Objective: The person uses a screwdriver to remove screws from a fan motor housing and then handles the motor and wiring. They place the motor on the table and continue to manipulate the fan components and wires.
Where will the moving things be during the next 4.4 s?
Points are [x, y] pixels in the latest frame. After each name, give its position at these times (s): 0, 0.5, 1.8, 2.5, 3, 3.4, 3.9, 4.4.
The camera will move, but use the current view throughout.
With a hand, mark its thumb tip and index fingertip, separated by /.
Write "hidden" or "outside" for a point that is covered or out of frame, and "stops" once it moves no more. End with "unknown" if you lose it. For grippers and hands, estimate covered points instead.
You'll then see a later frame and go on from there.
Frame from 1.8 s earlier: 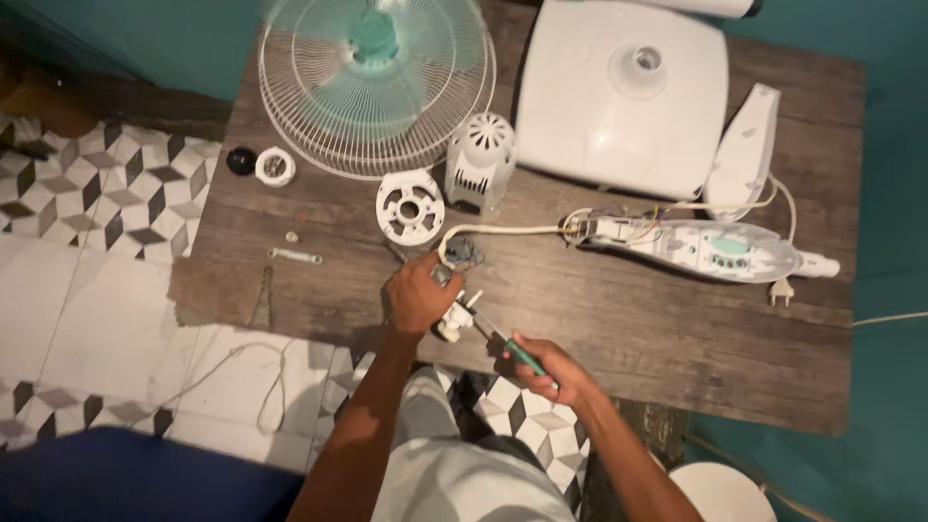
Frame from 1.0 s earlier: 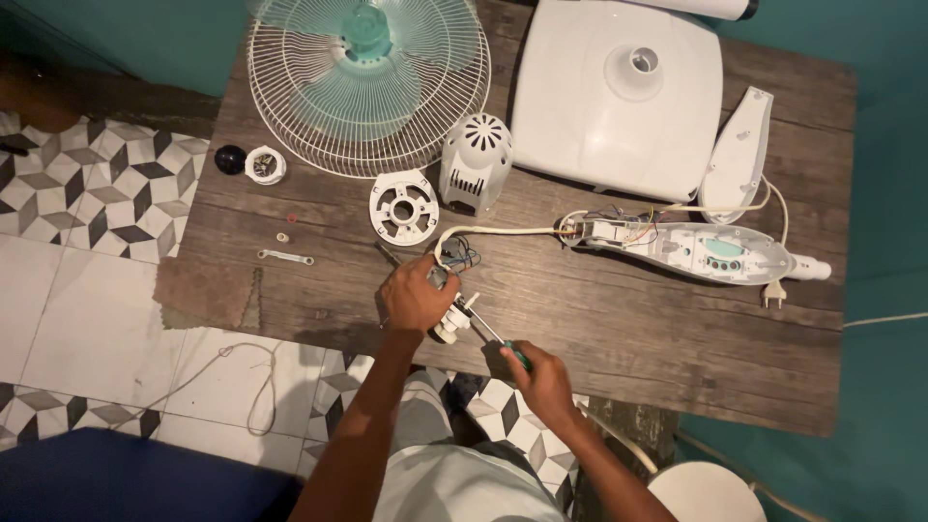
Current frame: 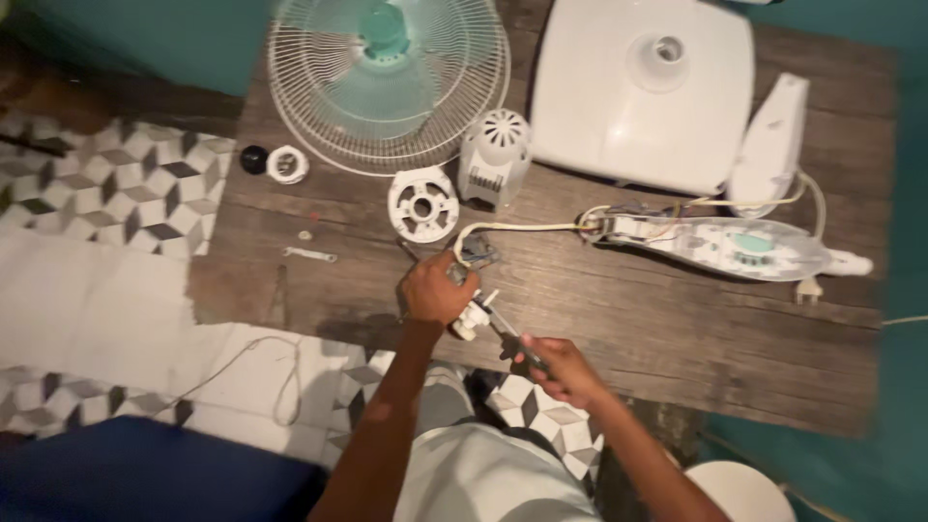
green-handled screwdriver: [519, 339] [516, 335] [521, 335] [521, 324] [521, 331] [524, 328] [523, 339] [531, 363]
right hand: [528, 340]/[523, 361] [521, 336]/[514, 355] [520, 352]/[521, 345] [530, 325]/[533, 348] [523, 344]/[529, 331] [526, 338]/[530, 340] [528, 326]/[513, 352] [532, 376]/[529, 366]

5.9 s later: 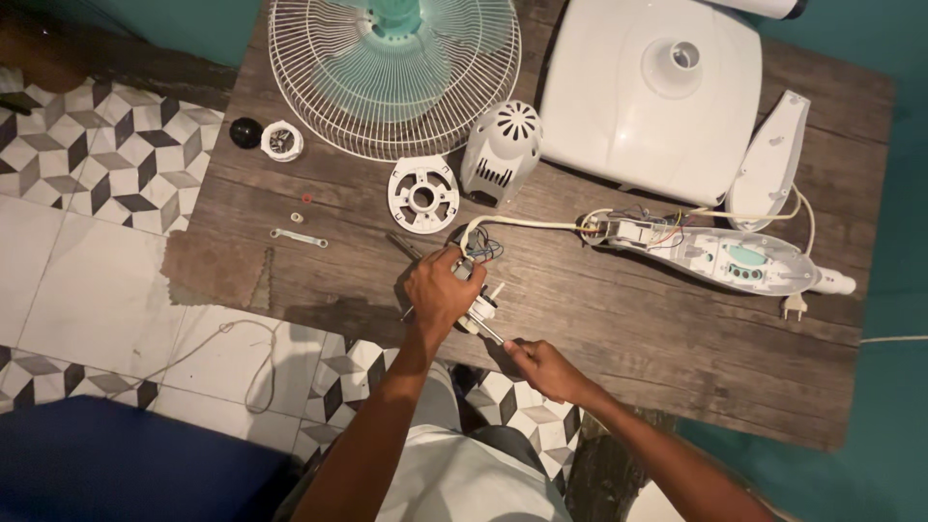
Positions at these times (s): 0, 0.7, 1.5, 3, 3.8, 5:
green-handled screwdriver: [505, 344] [531, 375] [571, 355] [533, 298] stops
metal fan motor with white gearbox: [460, 287] [454, 290] [450, 312] [459, 274] stops
left hand: [478, 261]/[462, 256] [462, 339]/[452, 274] [447, 349]/[455, 288] [474, 291]/[474, 253] [474, 279]/[475, 250] [458, 235]/[472, 247]
right hand: [509, 344]/[523, 375] [536, 378]/[544, 408] [566, 376]/[583, 365] [534, 312]/[548, 303] [534, 311]/[546, 302] [536, 313]/[555, 298]

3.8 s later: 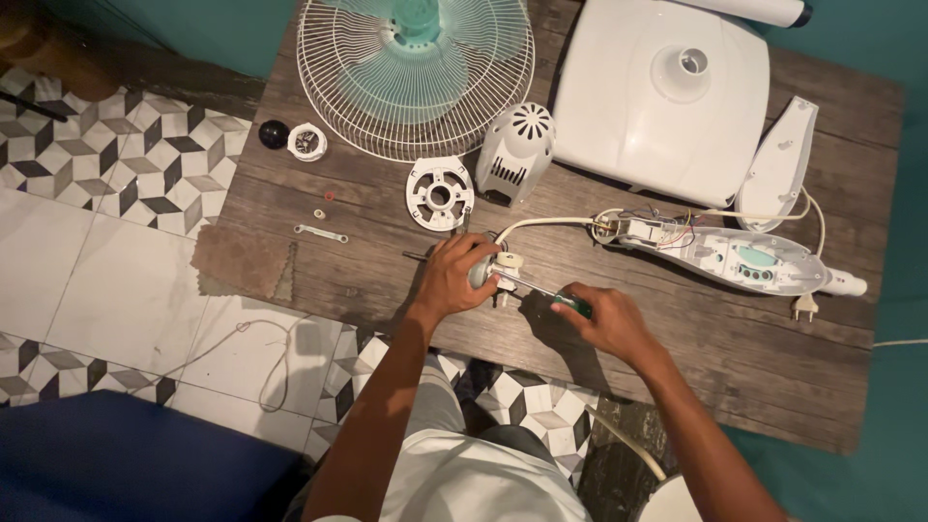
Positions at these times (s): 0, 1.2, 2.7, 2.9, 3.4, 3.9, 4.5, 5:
green-handled screwdriver: [551, 294] [551, 295] [557, 289] [575, 328] [504, 333] [373, 331] [301, 276] [281, 217]
left hand: [495, 278]/[496, 250] [480, 235]/[493, 247] [484, 242]/[494, 252] [484, 245]/[493, 254] [453, 300]/[460, 275] [360, 318]/[364, 298] [299, 263]/[302, 264] [272, 227]/[267, 218]
right hand: [553, 310]/[564, 302] [554, 313]/[572, 299] [563, 299]/[572, 300] [573, 333]/[582, 356] [541, 332]/[516, 331] [506, 331]/[495, 337] [430, 310]/[424, 318] [414, 301]/[410, 308]

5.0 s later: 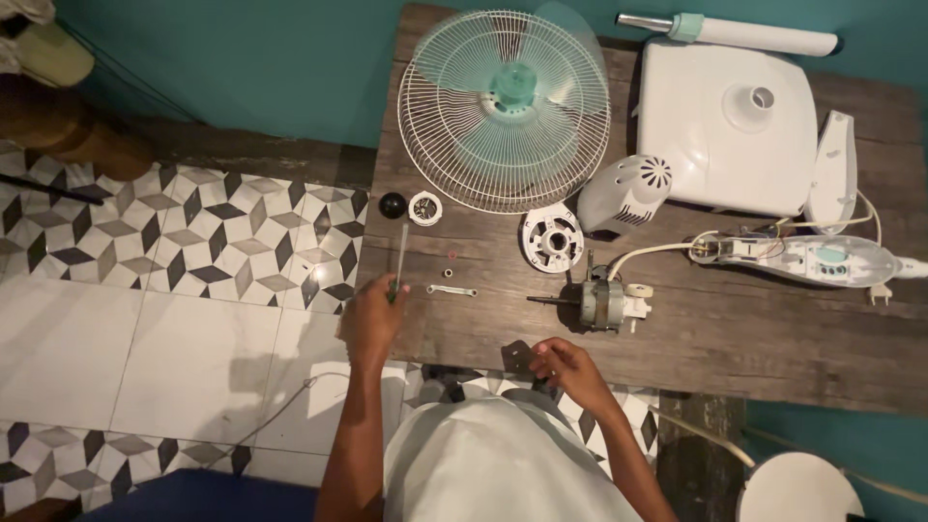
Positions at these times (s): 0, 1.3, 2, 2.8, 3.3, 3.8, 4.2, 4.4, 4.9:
green-handled screwdriver: [397, 281] [416, 270] [406, 276] stops
small flat link with ring ends: [451, 290] [451, 290] [468, 300] [613, 434] [658, 496] [644, 451] [645, 408] [644, 364] [548, 285]
left hand: [402, 294]/[392, 285] [424, 284]/[416, 263] [459, 301]/[457, 294] [609, 446]/[607, 442] [655, 510]/[655, 502] [643, 460]/[645, 457] [645, 416]/[644, 416] [648, 372]/[647, 376] [548, 292]/[550, 297]
right hand: [543, 348]/[534, 354] [528, 363]/[524, 372] [530, 373]/[526, 379] [628, 435]/[618, 433] [676, 511]/[670, 504] [694, 510]/[680, 499] [683, 473]/[669, 466] [663, 422]/[669, 415] [571, 315]/[650, 285]

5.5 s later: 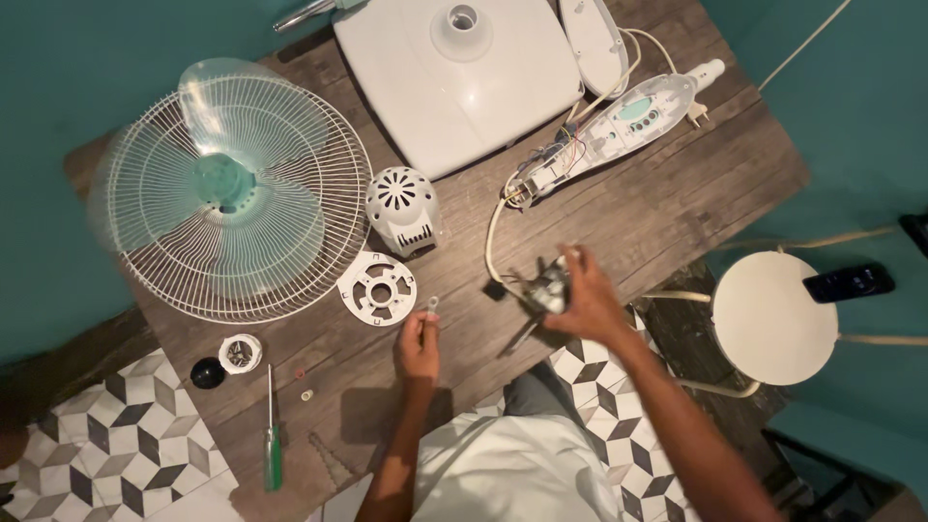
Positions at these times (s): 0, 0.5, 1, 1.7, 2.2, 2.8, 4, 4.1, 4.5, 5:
metal fan motor with white gearbox: [555, 289] [600, 264] stops
small flat link with ring ends: [431, 310] [473, 275] [500, 200] [524, 171] [528, 143] [589, 233] [599, 247] [598, 247] [597, 248] [570, 226]
white fan control housing with wiring: [615, 128] [615, 128] [628, 120] [642, 127] [647, 135] [655, 134] [656, 138] [655, 138] [653, 137] [646, 139]
left hand: [432, 321]/[433, 320] [473, 279]/[479, 282] [510, 190]/[500, 190] [548, 175]/[543, 172] [538, 143]/[521, 139] [589, 226]/[590, 215] [602, 230]/[604, 215] [602, 231]/[602, 216] [597, 231]/[598, 218] [575, 218]/[577, 218]
right hand: [544, 321]/[565, 243] [590, 281]/[584, 228] [528, 196]/[563, 147] [618, 203]/[632, 151] [641, 212]/[643, 152] [657, 199]/[651, 141] [656, 204]/[649, 148] [655, 203]/[650, 148] [652, 203]/[647, 148] [641, 198]/[652, 142]

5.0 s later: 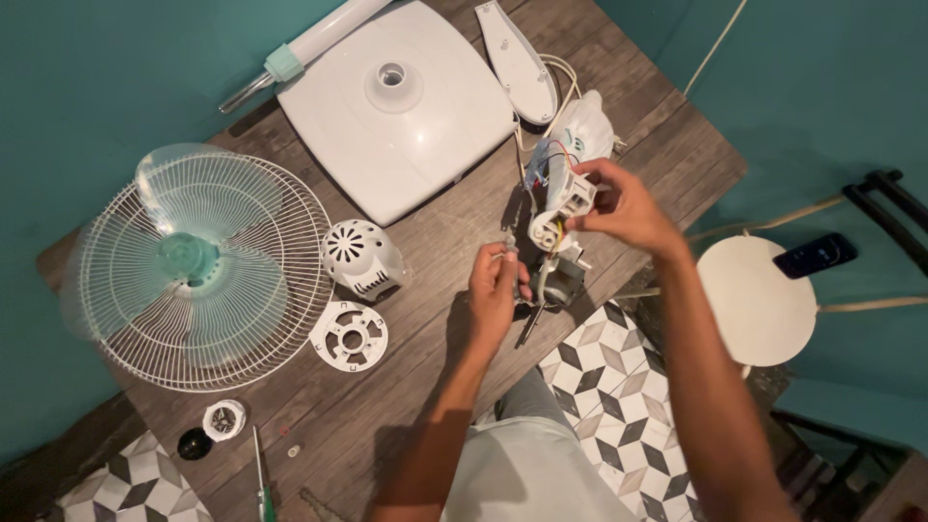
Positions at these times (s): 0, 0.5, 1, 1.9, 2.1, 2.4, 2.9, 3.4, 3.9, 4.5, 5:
small flat link with ring ends: [512, 262] [501, 266] [506, 264] [522, 222] [538, 211] [559, 190] [652, 111] [621, 130] [621, 151] [653, 155] [626, 196]
white fan control housing with wiring: [574, 167] [560, 175] [553, 184] [562, 168] [574, 156] [589, 149] [595, 156] [583, 163] [595, 162] [626, 152] [625, 150]
left hand: [514, 255]/[518, 253] [488, 257]/[485, 253] [493, 257]/[489, 258] [508, 211]/[508, 210] [524, 197]/[522, 198] [536, 193]/[527, 187] [555, 185]/[531, 163] [543, 194]/[525, 180] [598, 192]/[558, 166] [601, 172]/[565, 150] [595, 191]/[577, 156]
right hand: [570, 227]/[571, 173] [539, 238]/[568, 196] [527, 235]/[556, 208] [558, 214]/[564, 207] [554, 233]/[563, 224] [585, 211]/[584, 207] [656, 112]/[670, 103] [615, 136]/[609, 125] [612, 157]/[603, 139] [648, 158]/[646, 149] [630, 184]/[627, 185]

